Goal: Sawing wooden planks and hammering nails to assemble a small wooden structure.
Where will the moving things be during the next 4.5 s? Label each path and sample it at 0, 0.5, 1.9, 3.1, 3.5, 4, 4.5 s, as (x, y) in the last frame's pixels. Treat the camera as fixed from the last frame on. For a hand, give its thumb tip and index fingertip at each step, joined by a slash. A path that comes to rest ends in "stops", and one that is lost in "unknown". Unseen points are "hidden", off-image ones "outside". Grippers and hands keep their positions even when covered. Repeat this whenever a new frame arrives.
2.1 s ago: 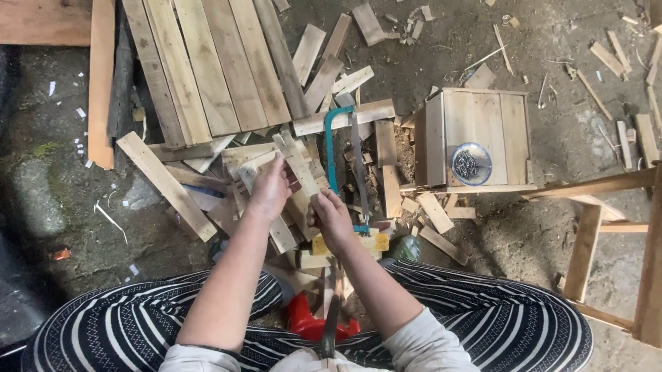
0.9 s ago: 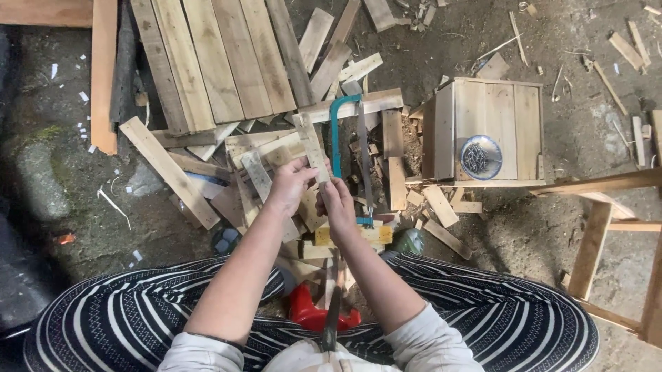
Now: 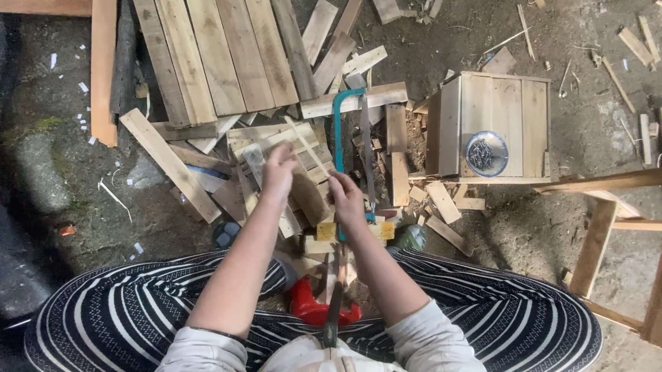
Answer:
narrow pale wooden strip: (313, 163) (314, 159) (312, 169) (309, 169) (308, 175) stops
claw hammer with black grip: (335, 297) (335, 297) (335, 297) (335, 297) (335, 297) (355, 298) (379, 258)
left hand: (298, 163)/(289, 142) (284, 169)/(282, 160) (314, 190)/(310, 163) (315, 187)/(309, 162) (313, 193)/(307, 166) stops
right hand: (330, 179)/(328, 175) (324, 184)/(334, 174) (353, 205)/(351, 199) (329, 203)/(330, 204) (325, 218)/(330, 207) (331, 288)/(336, 274) (351, 242)/(354, 212)

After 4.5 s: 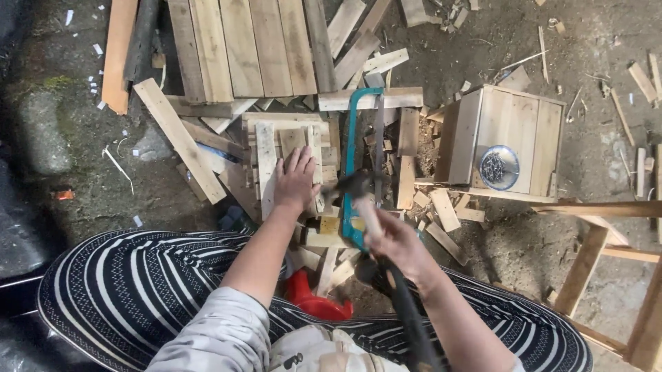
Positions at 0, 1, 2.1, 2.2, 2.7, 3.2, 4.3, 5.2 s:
claw hammer with black grip: (387, 258) (352, 201) (356, 204) (354, 209) (352, 216) (366, 219) (348, 221) (347, 219)
left hand: (319, 186)/(312, 160) (321, 189)/(313, 162) (321, 187)/(307, 157) (321, 189)/(307, 157) (322, 189)/(307, 160) (317, 177)/(297, 144) (252, 161)/(248, 164) (249, 161)/(246, 165)
right hand: (361, 240)/(364, 210) (341, 188)/(346, 180) (344, 198)/(350, 173) (341, 202)/(347, 179) (338, 209)/(342, 188) (357, 205)/(363, 187) (336, 223)/(339, 196) (332, 208)/(336, 185)

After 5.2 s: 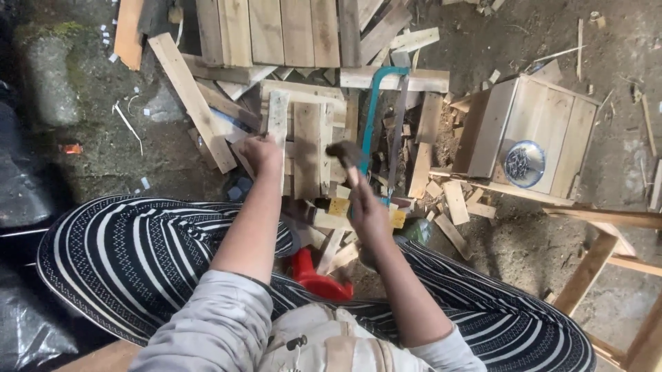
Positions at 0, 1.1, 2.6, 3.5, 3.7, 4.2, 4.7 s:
claw hammer with black grip: (363, 206) (370, 209) (388, 209) (386, 211) (396, 201) (367, 214) (381, 212)
left hand: (264, 137)/(261, 140) (330, 173)/(328, 161) (329, 188)/(326, 143) (323, 202)/(325, 143) (322, 202)/(325, 146) (322, 205)/(323, 145) (313, 188)/(320, 138)
right hand: (350, 193)/(356, 170) (358, 205)/(363, 178) (377, 189)/(386, 163) (368, 184)/(370, 168) (381, 185)/(388, 154) (353, 215)/(355, 188) (366, 212)/(373, 179)

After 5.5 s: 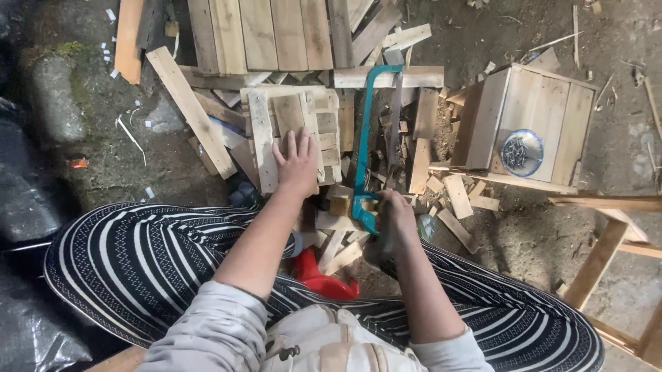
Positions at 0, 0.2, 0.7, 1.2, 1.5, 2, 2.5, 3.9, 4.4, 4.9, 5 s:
narrow pale wooden strip: (312, 137) (314, 138) (310, 135) (319, 137) (338, 116) stops
small slatted wooden panel: (291, 139) (293, 141) (289, 140) (298, 137) (312, 119) stops
claw hammer with black grip: (386, 225) (386, 221) (444, 209) (439, 194) (417, 182) (416, 146) (444, 162) stops
teal hacksaw: (375, 144) (375, 144) (375, 144) (375, 144) (375, 144) (375, 144) (375, 144) (400, 135) (371, 149) (374, 139) (376, 139)
left hand: (313, 192)/(311, 139) (313, 166)/(305, 124) (258, 130)/(249, 132) (275, 135)/(259, 127) (359, 150)/(357, 119) (420, 202)/(425, 219) (447, 255)/(461, 276) (309, 142)/(276, 112) (333, 182)/(317, 121) stops
right hand: (386, 191)/(379, 194) (388, 193)/(386, 194) (449, 207)/(446, 214) (452, 205)/(447, 215) (416, 184)/(419, 185) (385, 99)/(396, 88) (431, 76)/(453, 35) (393, 200)/(407, 175) (380, 227)/(391, 196) (376, 209)/(390, 175) (382, 220)/(394, 187)

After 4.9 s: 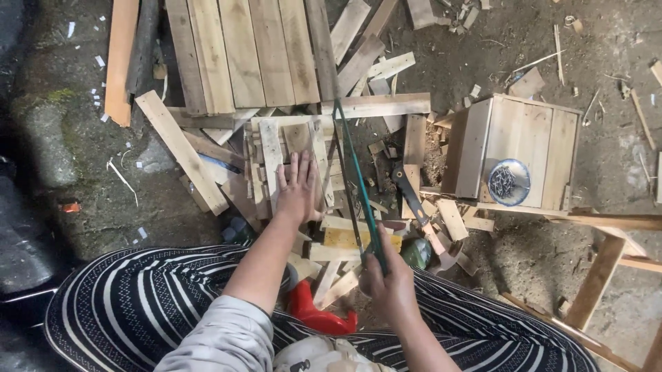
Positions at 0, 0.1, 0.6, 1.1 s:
right hand: (365, 258)/(378, 221) (372, 269)/(382, 234) (361, 259)/(372, 227) (369, 253)/(376, 223)

